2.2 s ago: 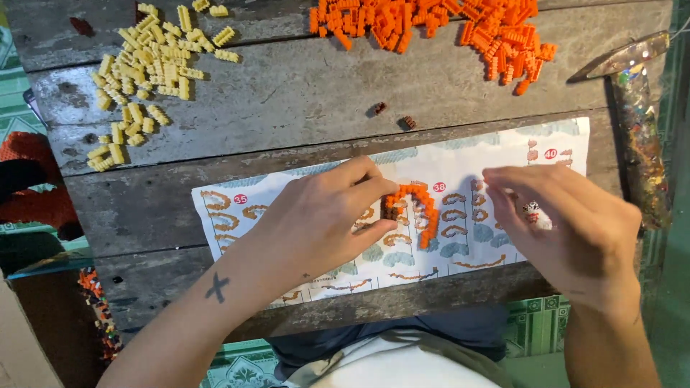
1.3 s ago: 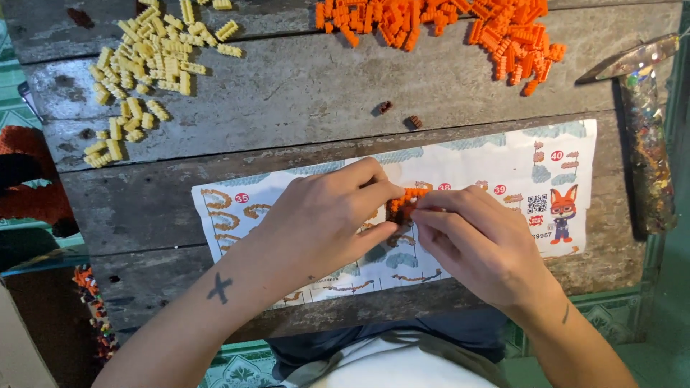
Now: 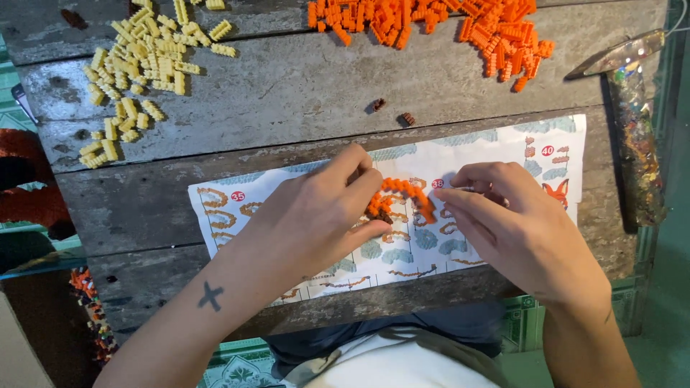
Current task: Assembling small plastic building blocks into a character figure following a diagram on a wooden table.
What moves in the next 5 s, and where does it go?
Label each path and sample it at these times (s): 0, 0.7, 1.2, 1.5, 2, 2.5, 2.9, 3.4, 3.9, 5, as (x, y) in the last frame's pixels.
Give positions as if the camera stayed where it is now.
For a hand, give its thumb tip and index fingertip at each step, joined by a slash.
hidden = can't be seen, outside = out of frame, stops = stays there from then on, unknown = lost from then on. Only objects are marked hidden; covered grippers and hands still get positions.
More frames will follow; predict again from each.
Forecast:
curved orange block assembly: (399, 196) (399, 217) (399, 217) (399, 217) (399, 217) (399, 217) (399, 217) (357, 180) (354, 187) (354, 187)
pale yellow ridged block: hidden hidden hidden hidden hidden (455, 120) (463, 149) (471, 184) hidden (381, 243)
left hand: (387, 234)/(364, 202) (282, 133)/(289, 129) (179, 61)/(177, 48) (113, 69)/(108, 58) (99, 66)/(105, 44) (140, 90)/(137, 86) (311, 173)/(324, 155) (346, 224)/(359, 214) (374, 254)/(384, 246) (369, 254)/(372, 244)
right hand: (456, 208)/(437, 189) (421, 169)/(420, 163) (243, 79)/(240, 61) (247, 80)/(237, 67) (435, 137)/(406, 125) (467, 127)/(460, 115) (462, 131)/(457, 124) (473, 209)/(472, 195) (454, 244)/(450, 234) (388, 255)/(395, 258)

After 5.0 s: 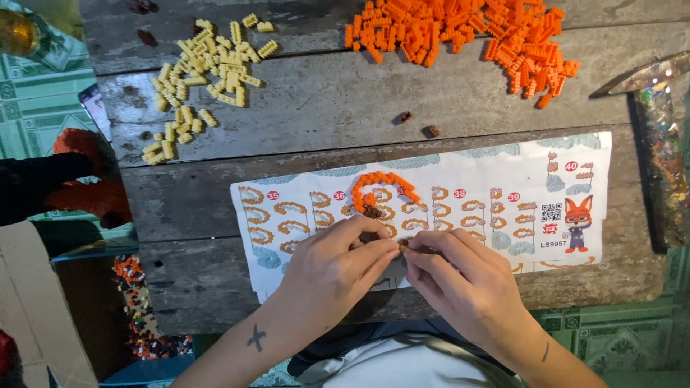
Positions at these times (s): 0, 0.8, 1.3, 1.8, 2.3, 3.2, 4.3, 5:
left hand: (392, 254)/(395, 245) (391, 259)/(397, 246) (391, 257)/(395, 246) (391, 258)/(395, 245) (212, 186)/(209, 169) (170, 140)/(175, 133) (438, 234)/(434, 240) (459, 235)/(456, 229)
right hand: (410, 256)/(416, 259) (412, 259)/(416, 258) (409, 258)/(414, 257) (408, 260)/(416, 262) (407, 260)/(412, 261) (405, 256)/(403, 251) (453, 242)/(444, 237) (458, 239)/(463, 224)

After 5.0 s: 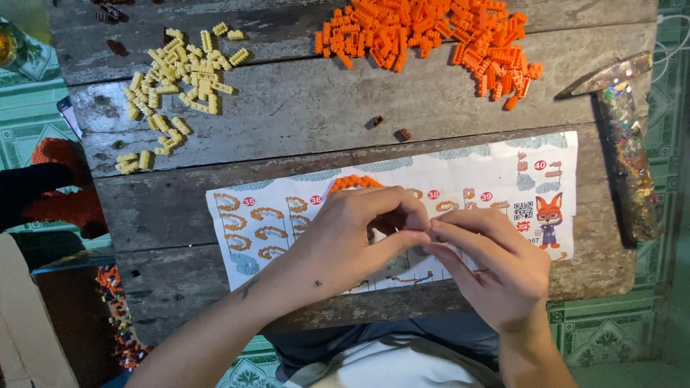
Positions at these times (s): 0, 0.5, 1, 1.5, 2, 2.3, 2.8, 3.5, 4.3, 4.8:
pale yellow ridged block: hidden hidden hidden hidden (417, 229) (417, 230) (406, 227) (395, 243) (391, 244) (415, 235)
left hand: (428, 238)/(425, 232) (404, 253)/(400, 246) (399, 205)/(393, 228) (407, 211)/(394, 228) (406, 211)/(385, 238) (407, 211)/(383, 238) (387, 242)/(377, 236) (366, 244)/(356, 254) (366, 244)/(351, 254) (338, 219)/(347, 192)
right hand: (429, 241)/(433, 227) (466, 234)/(459, 236) (447, 240)/(442, 236) (441, 242)/(439, 237) (416, 240)/(429, 240) (422, 238)/(428, 239) (416, 239)/(424, 238) (408, 250)/(401, 248) (403, 255)/(403, 253) (424, 242)/(426, 239)

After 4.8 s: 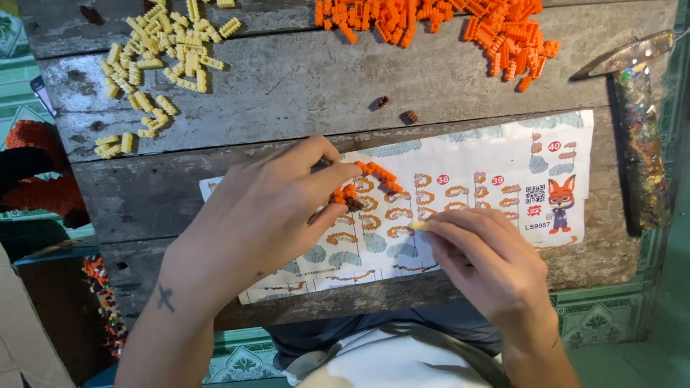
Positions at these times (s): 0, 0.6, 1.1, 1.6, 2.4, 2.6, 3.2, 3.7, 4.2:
curved orange block assembly: (364, 182) (378, 183) (390, 192) (386, 190) (380, 190) (377, 190) (382, 193) (376, 191) (395, 190)
pale yellow ridged block: (419, 225) (441, 214) (404, 215) (392, 196) hidden hidden (399, 201) (385, 198) hidden
left hand: (339, 208)/(349, 179) (353, 212)/(353, 195) (372, 226)/(362, 206) (371, 222)/(360, 205) (370, 221)/(360, 207) (367, 208)/(352, 213) (358, 199)/(351, 213) (358, 224)/(351, 195) (389, 201)/(392, 180)
right hand: (429, 233)/(432, 229) (456, 221)/(450, 219) (420, 225)/(416, 216) (402, 214)/(402, 214) (401, 215)/(394, 203) (397, 214)/(393, 204) (490, 190)/(468, 184) (486, 195)/(471, 190) (479, 164)/(467, 144)

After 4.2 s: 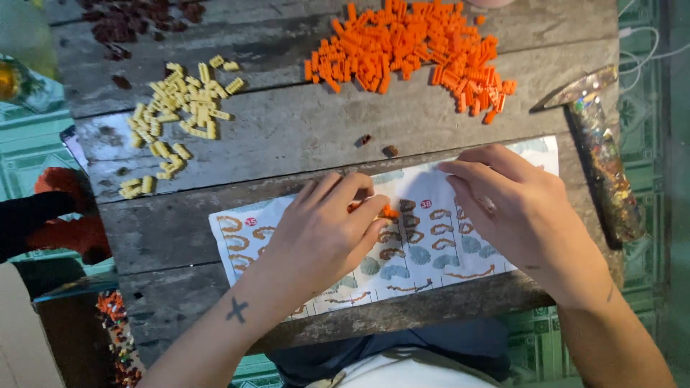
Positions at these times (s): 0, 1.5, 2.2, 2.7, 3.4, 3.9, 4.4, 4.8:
curved orange block assembly: (377, 211) (352, 230) stops
small brown block: (364, 139) (383, 144) (381, 149) (383, 149) (384, 149) (385, 149) (385, 152) (388, 156)
left hand: (379, 222)/(379, 203) (381, 156)/(384, 143) (379, 157)/(382, 140) (375, 155)/(383, 140) (378, 157)/(384, 141) (378, 156)/(382, 140) (378, 157)/(385, 143) (383, 168)/(385, 152)
right hand: (455, 185)/(443, 169) (389, 151)/(392, 134) (393, 159)/(389, 140) (397, 154)/(394, 136) (391, 154)/(394, 141) (392, 152)/(395, 141) (386, 153)/(394, 143) (395, 156)/(394, 143)

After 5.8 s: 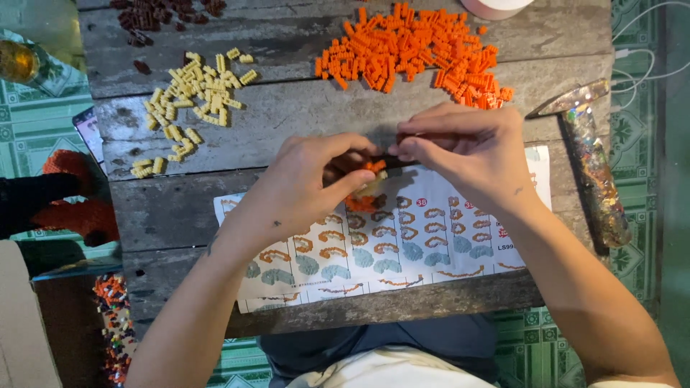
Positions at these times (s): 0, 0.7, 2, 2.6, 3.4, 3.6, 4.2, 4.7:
curved orange block assembly: (365, 184) (363, 173) (363, 171) (364, 169) (362, 168) (362, 169) (361, 164) (363, 153)
left hand: (372, 177)/(382, 154) (377, 166)/(386, 152) (380, 168)/(385, 148) (380, 167)/(388, 146) (375, 164)/(384, 144) (376, 164)/(384, 143) (368, 164)/(367, 123) (369, 157)/(360, 111)
right hand: (402, 147)/(401, 128) (395, 163)/(392, 148) (393, 158)/(391, 147) (392, 154)/(392, 144) (393, 152)/(390, 141) (391, 152)/(389, 141) stops

